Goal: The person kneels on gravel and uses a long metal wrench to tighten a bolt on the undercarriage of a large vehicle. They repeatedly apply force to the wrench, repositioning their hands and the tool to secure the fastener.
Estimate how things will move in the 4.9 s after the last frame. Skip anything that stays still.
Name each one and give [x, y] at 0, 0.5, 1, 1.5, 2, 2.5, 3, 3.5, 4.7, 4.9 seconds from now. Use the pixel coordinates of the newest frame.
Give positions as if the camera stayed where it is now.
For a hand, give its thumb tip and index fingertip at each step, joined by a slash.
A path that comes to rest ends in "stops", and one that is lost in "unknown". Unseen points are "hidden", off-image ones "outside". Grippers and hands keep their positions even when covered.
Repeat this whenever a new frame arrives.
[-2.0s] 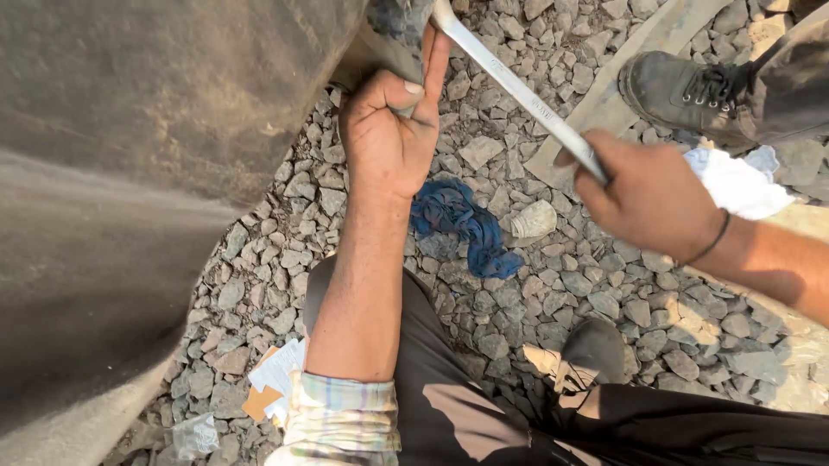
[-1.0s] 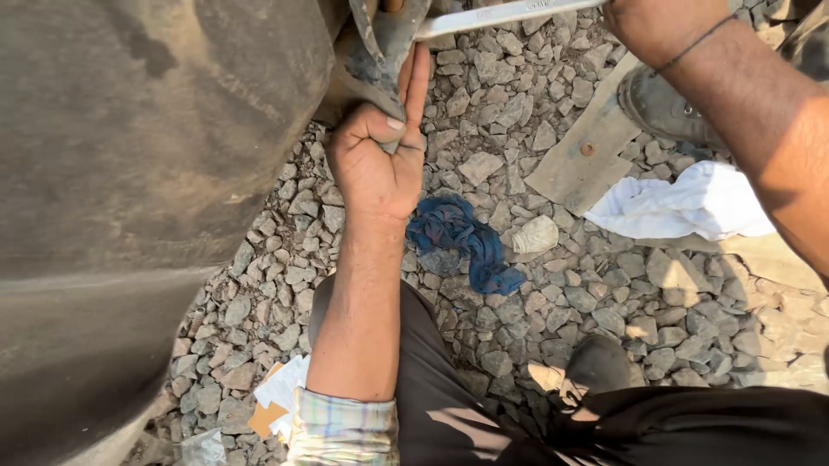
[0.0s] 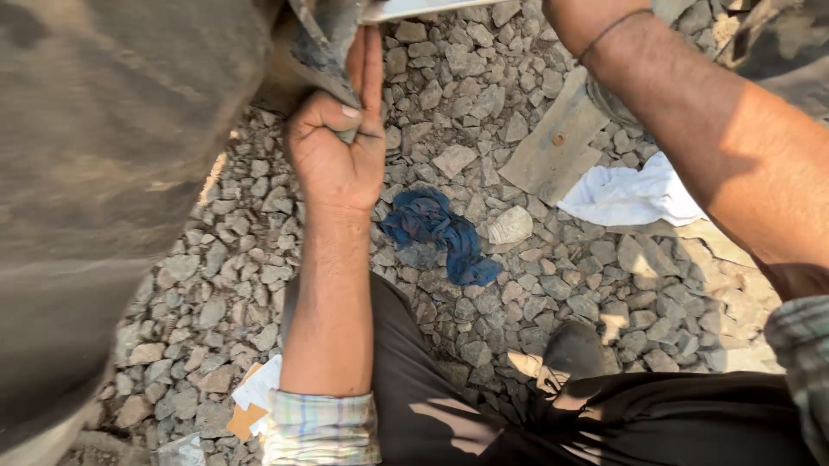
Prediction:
long silver ring wrench: [447, 3] [463, 143] [480, 52] [471, 114] [451, 125] [471, 81] [452, 117] [442, 117] [473, 48] [506, 79]
left hand: [346, 114]/[332, 31] [358, 115]/[350, 28] [347, 121]/[329, 36] [360, 106]/[339, 41] [344, 114]/[326, 47] [348, 90]/[339, 31] [345, 97]/[336, 23] [468, 122]/[446, 62] [500, 1]/[544, 18] [523, 51]/[567, 63]
right hand: [576, 28]/[573, 20] [510, 218]/[499, 203] [561, 83]/[552, 66] [529, 182]/[519, 174] [513, 189]/[503, 175] [550, 140]/[534, 139] [490, 212]/[490, 208] [508, 219]/[512, 189] [562, 172]/[568, 161] [569, 187]/[567, 174]

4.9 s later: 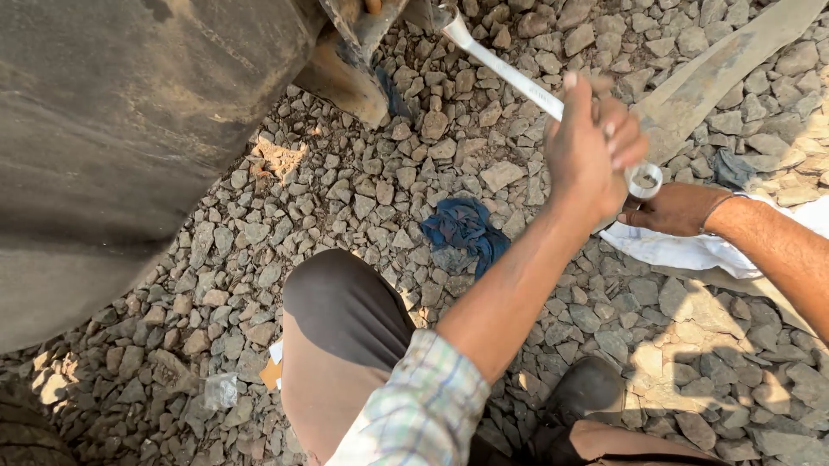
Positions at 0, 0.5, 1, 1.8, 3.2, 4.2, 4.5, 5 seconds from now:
long silver ring wrench: [544, 98] [440, 162] [393, 160] [435, 159] [463, 161] [407, 168] [399, 174] [505, 57]
left hand: [562, 74]/[605, 88] [446, 169]/[480, 198] [408, 174]/[427, 200] [466, 174]/[482, 189] [512, 188]/[519, 236] [442, 215]/[432, 262] [425, 220]/[412, 270] [604, 3]/[620, 56]
right hand: [618, 220]/[623, 207] [615, 231]/[615, 216] [611, 238]/[615, 226] [612, 242]/[614, 230] [620, 226]/[619, 216] [605, 248]/[605, 238] [612, 253]/[613, 247] [652, 230]/[657, 223]

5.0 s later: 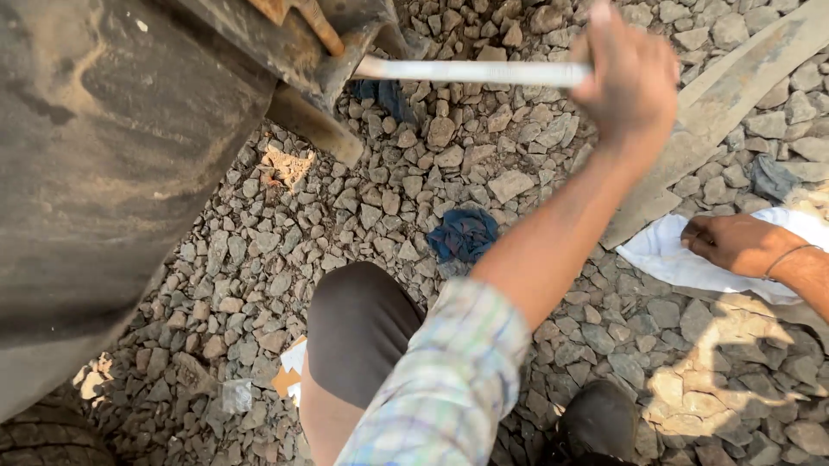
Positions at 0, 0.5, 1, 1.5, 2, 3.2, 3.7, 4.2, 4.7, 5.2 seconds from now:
long silver ring wrench: [499, 73] [483, 149] [410, 196] [445, 182] [428, 190] [438, 173] [392, 201] [405, 206] [508, 62] [493, 148]
left hand: [607, 12]/[627, 69] [550, 141]/[554, 194] [459, 244]/[449, 294] [544, 231]/[522, 267] [517, 246]/[502, 285] [482, 193]/[494, 240] [437, 233]/[433, 284] [448, 262]/[430, 277] [627, 2]/[618, 38] [564, 134]/[566, 186]
right hand: [674, 241]/[680, 232] [648, 245]/[651, 229] [640, 248]/[644, 235] [647, 253]/[650, 242] [643, 248]/[643, 242] [644, 223]/[647, 211] [624, 232]/[626, 222] [622, 250]/[619, 241] [645, 218]/[644, 207] [642, 248]/[645, 235]

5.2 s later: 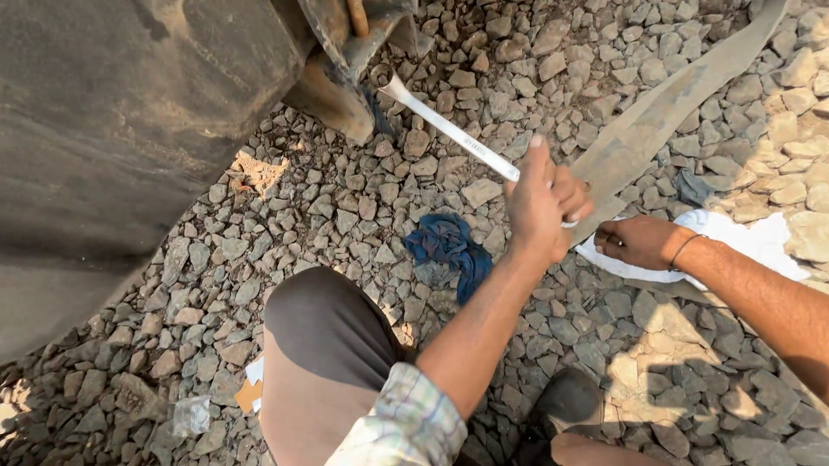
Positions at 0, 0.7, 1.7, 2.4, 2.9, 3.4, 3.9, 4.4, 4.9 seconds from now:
long silver ring wrench: [475, 148] [445, 161] [482, 68] [385, 180] [436, 164] [476, 90] [487, 71] [497, 142] [460, 156]
left hand: [536, 136]/[538, 182] [524, 178]/[508, 229] [551, 28]/[569, 68] [430, 234]/[410, 276] [519, 205]/[495, 242] [569, 42]/[569, 80] [614, 44]/[623, 23] [403, 145]/[427, 135] [314, 111]/[375, 67]
right hand: [596, 250]/[597, 239] [577, 230]/[580, 223] [621, 233]/[623, 221] [568, 194]/[576, 188] [600, 200]/[609, 195] [609, 205]/[615, 199] [544, 67]/[555, 43] [506, 154]/[523, 181] [451, 189]/[466, 194]

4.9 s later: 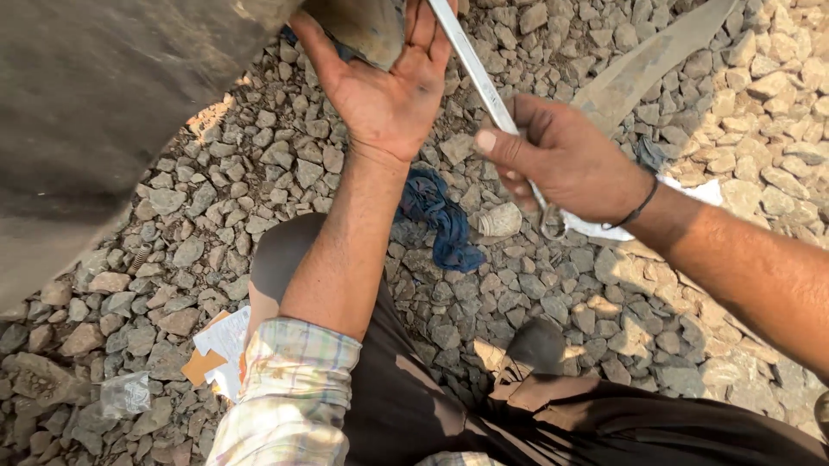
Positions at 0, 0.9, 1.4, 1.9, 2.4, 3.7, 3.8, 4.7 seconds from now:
long silver ring wrench: [490, 97] [517, 116] [423, 110] [363, 102] [368, 93] [431, 162] stops
left hand: [302, 26]/outside [335, 14]/[376, 17] outside [249, 42]/[306, 50] [268, 28]/[329, 51] [441, 183]/[415, 167] [447, 181]/[422, 162] [452, 197]/[432, 170]
right hand: [478, 135]/[486, 143] [579, 167]/[586, 161] [466, 172]/[473, 152] [447, 192]/[451, 183] [430, 213]/[429, 192] [546, 162]/[549, 134] [553, 168]/[550, 146] [479, 198]/[477, 182]

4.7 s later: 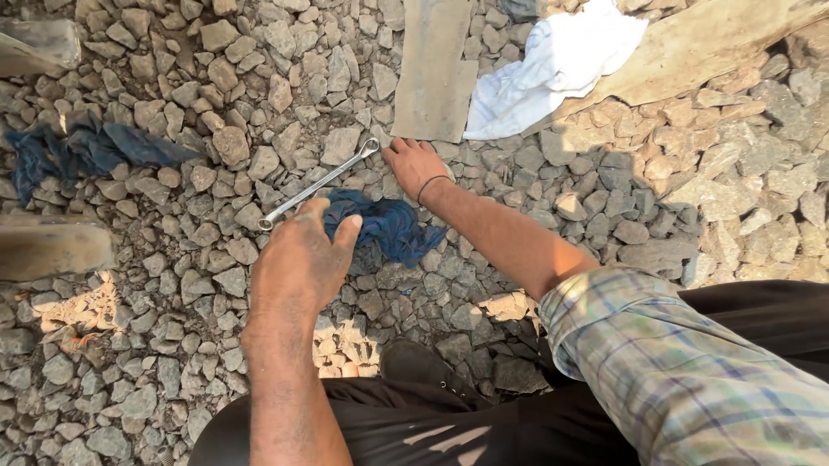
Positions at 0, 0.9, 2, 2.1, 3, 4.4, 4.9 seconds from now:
long silver ring wrench: [320, 184] [320, 184] [320, 184] [320, 184] [335, 184] [228, 197] [239, 175]
small open-ended spanner: hidden hidden [471, 22] [446, 12] [394, 38] stops
left hand: [352, 221]/[317, 204] [357, 237]/[323, 221] [371, 235]/[337, 208] [377, 233]/[344, 207] outside [4, 217]/outside outside
right hand: [396, 166]/[382, 153] [459, 39]/[492, 20] [474, 37]/[470, 15] [459, 26]/outside [366, 191]/[378, 180] [433, 131]/[417, 134] [507, 111]/[467, 115]

